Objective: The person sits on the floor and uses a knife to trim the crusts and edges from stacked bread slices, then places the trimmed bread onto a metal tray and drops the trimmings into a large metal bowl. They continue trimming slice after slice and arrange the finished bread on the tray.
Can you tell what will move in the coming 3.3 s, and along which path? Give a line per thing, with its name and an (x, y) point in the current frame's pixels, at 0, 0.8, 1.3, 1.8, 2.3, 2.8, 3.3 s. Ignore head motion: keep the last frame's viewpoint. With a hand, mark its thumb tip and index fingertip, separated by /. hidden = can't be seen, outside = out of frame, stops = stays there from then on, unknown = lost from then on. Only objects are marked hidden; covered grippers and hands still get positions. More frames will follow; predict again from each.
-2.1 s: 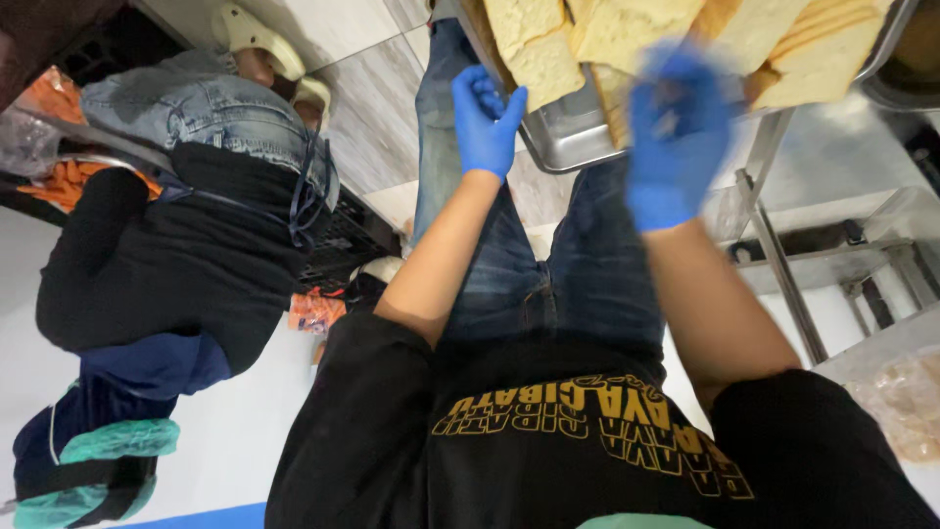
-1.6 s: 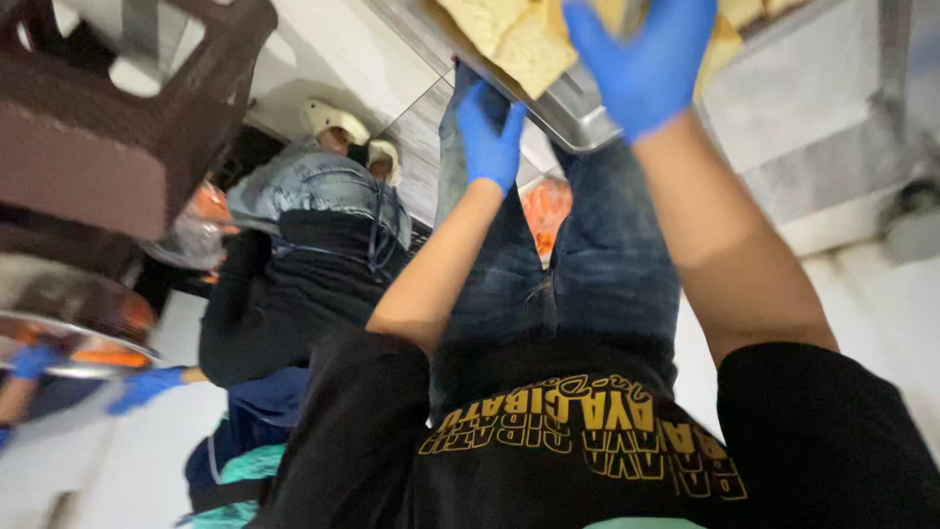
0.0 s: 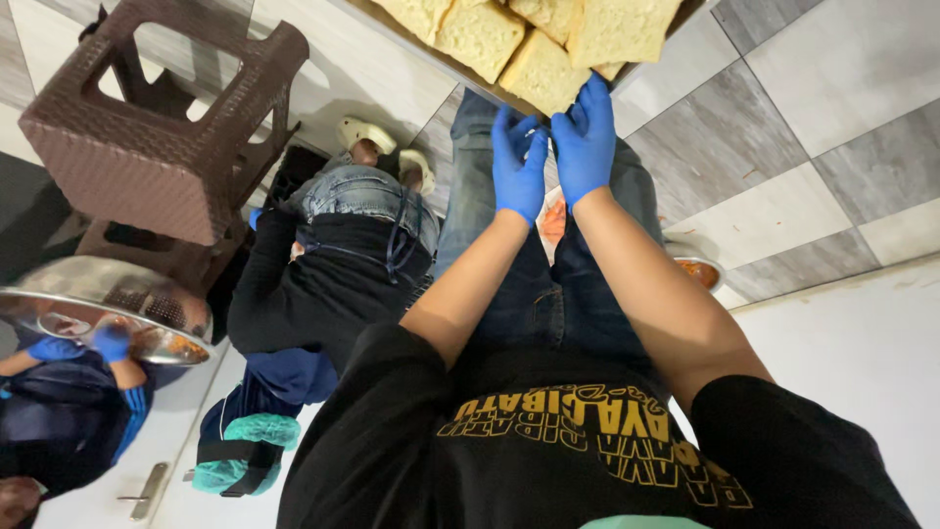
left hand: (545, 138)/(507, 107) (534, 96)/(531, 86) unknown
right hand: (559, 118)/(587, 69) outside unknown

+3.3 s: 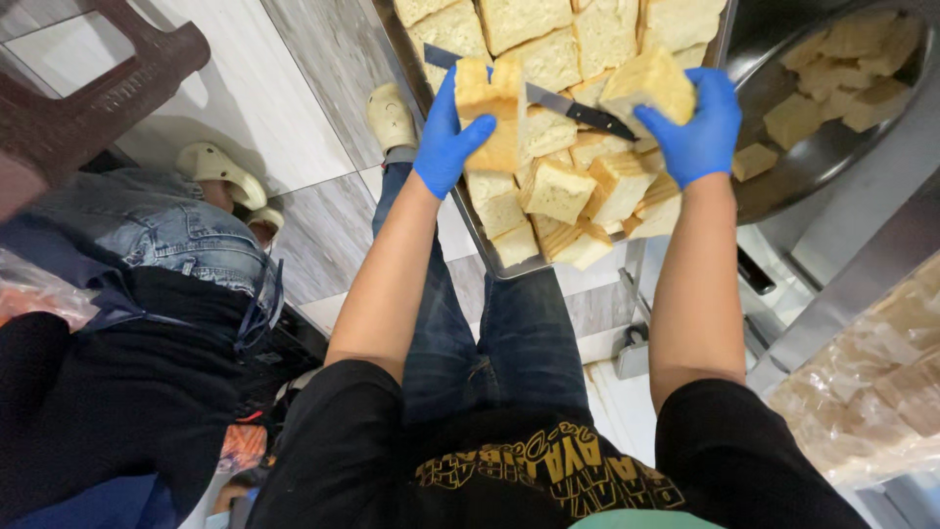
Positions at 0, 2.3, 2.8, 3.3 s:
stack of bread slices: (492, 112) (461, 44) (433, 70) (495, 85)
left hand: (494, 121)/(472, 62) (453, 30)/outside (419, 57)/outside (509, 117)/(460, 3)

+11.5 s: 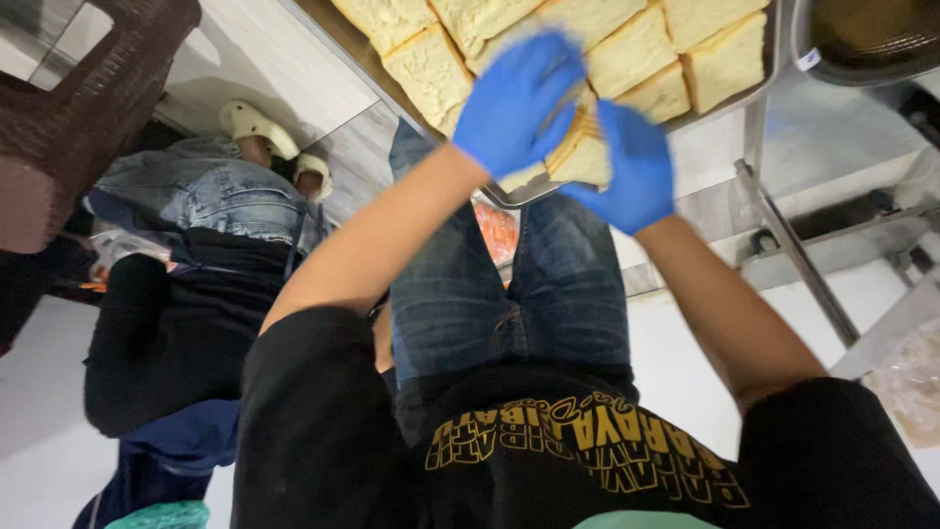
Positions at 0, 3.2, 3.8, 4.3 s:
serrated knife with black handle: hidden outside (842, 2) hidden
left hand: (565, 96)/(576, 58) (508, 198)/(504, 182) (741, 187)/(749, 172) (719, 172)/(718, 165)
right hand: (573, 171)/(612, 87) outside (810, 20)/outside (917, 90)/(933, 80)

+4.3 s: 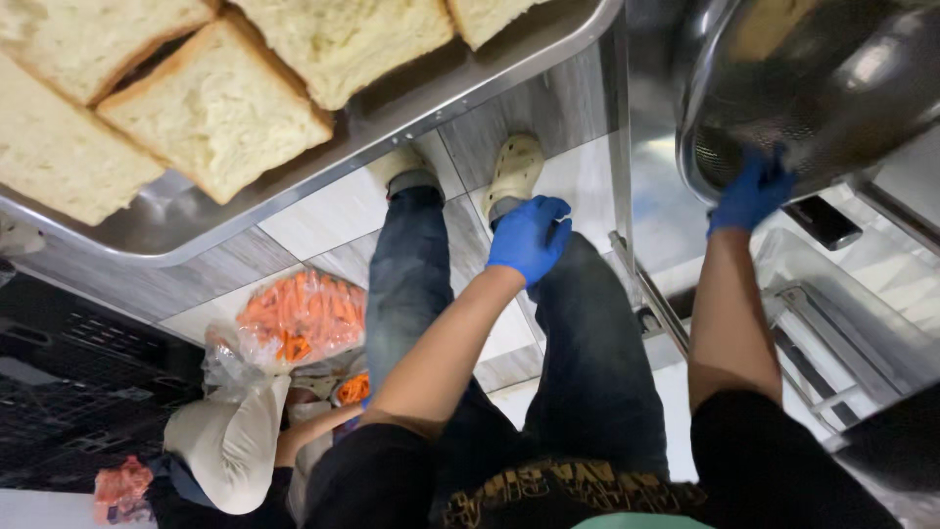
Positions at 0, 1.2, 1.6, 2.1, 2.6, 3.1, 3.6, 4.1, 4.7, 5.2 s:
serrated knife with black handle: hidden outside outside outside (681, 27) (527, 54) (460, 89) (543, 3) outside outside
stack of bread slices: hidden outside (652, 32) (624, 116) (565, 93) (410, 147) (430, 114) (524, 153) (530, 120) hidden
left hand: (563, 225)/(561, 215) (632, 74)/(602, 36) outside/(662, 10) (631, 169)/(622, 129) (569, 129)/(486, 11) (374, 215)/(379, 24) (415, 175)/(367, 16) (561, 166)/(491, 119) (561, 146)/(502, 94) unknown
right hand: (760, 147)/(773, 138) outside (657, 78)/(692, 54) (631, 91)/(647, 13) (619, 137)/(664, 74) (585, 174)/(580, 151) (551, 174)/(547, 160) (551, 88)/(537, 72) (528, 38)/(511, 6) outside

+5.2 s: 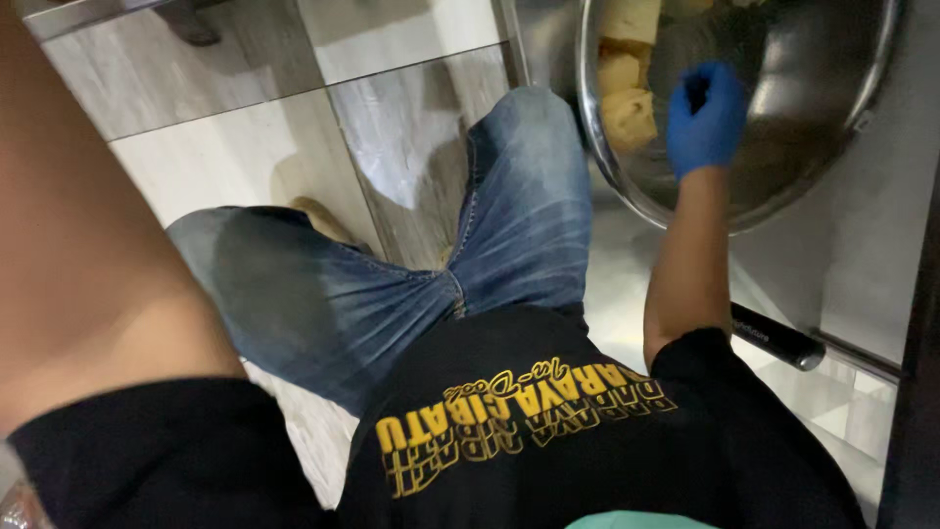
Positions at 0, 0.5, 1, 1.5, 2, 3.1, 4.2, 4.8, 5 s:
serrated knife with black handle: (696, 91) (680, 111) outside outside outside outside (513, 45) (520, 45) (510, 29)
stack of bread slices: (629, 119) (638, 123) (591, 46) (448, 39) (544, 40) outside (397, 34) (468, 73) (471, 67)
right hand: (671, 82)/(682, 78) (644, 128)/(662, 97) (628, 36)/(595, 15) (480, 116)/(535, 7) outside (479, 139)/(473, 123) (488, 124)/(460, 78) (505, 52)/outside (509, 57)/(465, 5)

